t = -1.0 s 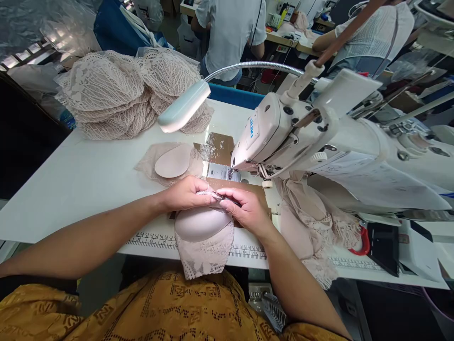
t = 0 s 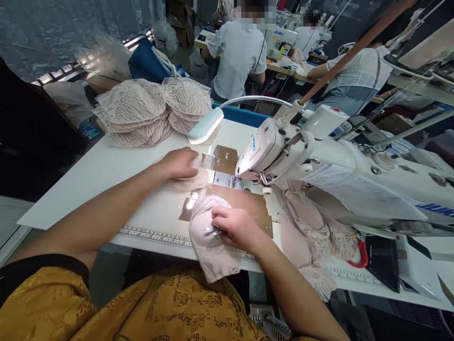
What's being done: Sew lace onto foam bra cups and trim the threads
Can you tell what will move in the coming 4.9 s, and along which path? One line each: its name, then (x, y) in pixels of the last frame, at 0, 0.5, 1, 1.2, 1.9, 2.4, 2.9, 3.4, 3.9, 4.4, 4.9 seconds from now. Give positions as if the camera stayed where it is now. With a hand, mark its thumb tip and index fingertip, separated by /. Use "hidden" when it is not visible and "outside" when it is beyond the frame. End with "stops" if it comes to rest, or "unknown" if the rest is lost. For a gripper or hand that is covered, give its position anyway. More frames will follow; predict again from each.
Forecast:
pink lace foam bra cup: (213, 237) (237, 243) stops
pink lace foam bra cup: (187, 176) (188, 203) (186, 214) (188, 214) (191, 217) (182, 203) (189, 209) (188, 208) (189, 209) (189, 211) (194, 214)
metal thread snips: (214, 231) (231, 195) (225, 190) (225, 190) (225, 188) (224, 191) (226, 190) (223, 188) (218, 191) (220, 190) (222, 191)
left hand: (198, 172)/(200, 157) (205, 178)/(202, 183) (215, 197)/(211, 197) (215, 195)/(210, 197) (218, 198)/(214, 202) (196, 187)/(197, 186) (212, 194)/(210, 194) (214, 191)/(214, 195) (215, 194)/(208, 199) (217, 194)/(210, 199) (215, 198)/(207, 199)
right hand: (221, 230)/(215, 232) (221, 198)/(221, 186) (216, 192)/(212, 193) (225, 189)/(219, 184) (220, 191)/(219, 184) (218, 193)/(216, 201) (217, 192)/(216, 194) (224, 189)/(217, 185) (216, 194)/(214, 191) (215, 195)/(215, 188) (213, 193)/(215, 195)

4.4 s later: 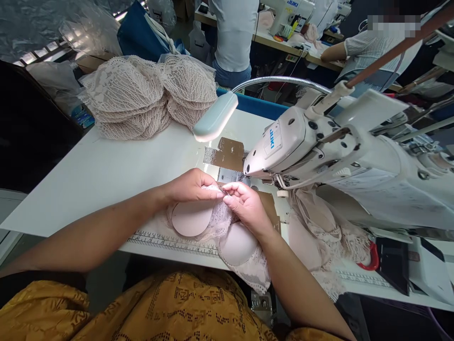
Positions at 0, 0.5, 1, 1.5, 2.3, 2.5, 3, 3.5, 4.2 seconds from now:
metal thread snips: (227, 191) (228, 192) (237, 192) (224, 195) (231, 193) (230, 192) (232, 194) (225, 196) (227, 196)
left hand: (223, 196)/(215, 201) (221, 200)/(211, 200) (218, 195)/(223, 195) (222, 200)/(213, 206) (205, 192)/(201, 197) (205, 186)/(206, 187) (221, 196)/(218, 198) (224, 200)/(216, 206) (223, 200)/(211, 205)
right hand: (221, 197)/(220, 188) (219, 195)/(221, 197) (235, 194)/(229, 189) (221, 199)/(220, 194) (222, 197)/(221, 195) (221, 198)/(219, 197) (223, 198)/(222, 194) stops

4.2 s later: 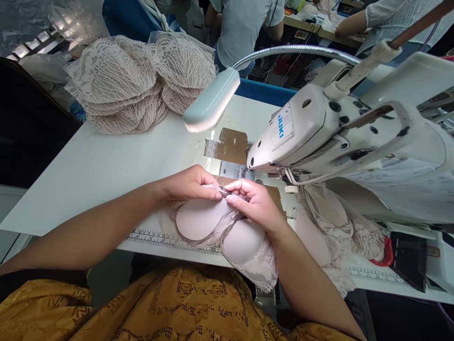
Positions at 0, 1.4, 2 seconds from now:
pink lace foam bra cup: (248, 248) (250, 249) (182, 208)
pink lace foam bra cup: (199, 218) (196, 218) (131, 198)
metal thread snips: (229, 192) (267, 223) (208, 176)
left hand: (224, 197)/(212, 202) (215, 206)/(217, 197) (139, 173)/(145, 179)
right hand: (226, 197)/(223, 192) (259, 230)/(261, 220) (198, 179)/(198, 192)

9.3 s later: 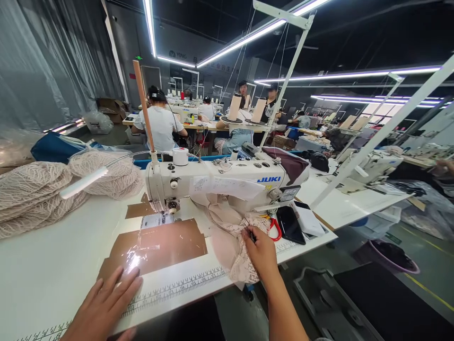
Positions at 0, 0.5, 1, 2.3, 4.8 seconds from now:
metal thread snips: (251, 234) (233, 223) (247, 221) (235, 243) (98, 273)
pink lace foam bra cup: hidden hidden (229, 220) (182, 291) outside
left hand: (129, 316)/(142, 280) (137, 316)/(151, 282) (134, 316)/(150, 282) (195, 245)/(199, 250) (88, 292)/(106, 281)
right hand: (245, 230)/(244, 230) (232, 224)/(231, 223) (241, 216)/(241, 218) (232, 243)/(226, 236) (116, 267)/(121, 267)

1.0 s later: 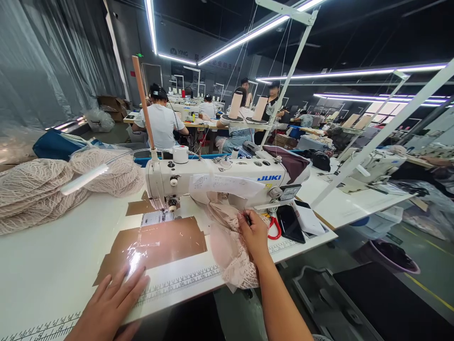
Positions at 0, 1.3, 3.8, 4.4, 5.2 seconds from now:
metal thread snips: (247, 219) (235, 240) (100, 268) (133, 257) (192, 246)
pink lace foam bra cup: (228, 218) (181, 286) outside outside outside
pink lace foam bra cup: hidden hidden (116, 234) (116, 234) (89, 262)
left hand: (134, 310)/(150, 278) (195, 242)/(199, 247) (89, 286)/(106, 275) unknown
right hand: (240, 214)/(240, 216) (232, 240)/(226, 233) (116, 262)/(121, 263) (141, 259)/(142, 256) (84, 323)/(107, 267)

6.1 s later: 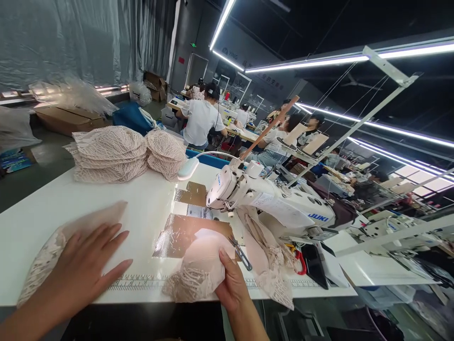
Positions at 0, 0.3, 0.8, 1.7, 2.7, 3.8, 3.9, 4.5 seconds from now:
pink lace foam bra cup: (70, 244) (79, 228) (58, 231) stops
pink lace foam bra cup: (200, 269) (200, 284) (192, 279) (165, 305) (181, 310) (174, 298) (175, 290) (176, 284)
left hand: (123, 255)/(129, 236) (117, 238)/(127, 222) (115, 262)/(123, 229) outside/(172, 292) (178, 295)/(182, 309) (178, 286)/(177, 293) (175, 284)/(173, 289) (177, 286)/(172, 289)
right hand: (220, 248)/(211, 238) (226, 277)/(215, 249) (193, 335)/(189, 323) (165, 321)/(183, 315) (183, 299)/(188, 256) (187, 293)/(173, 293) (192, 284)/(176, 279) (183, 288)/(178, 292)

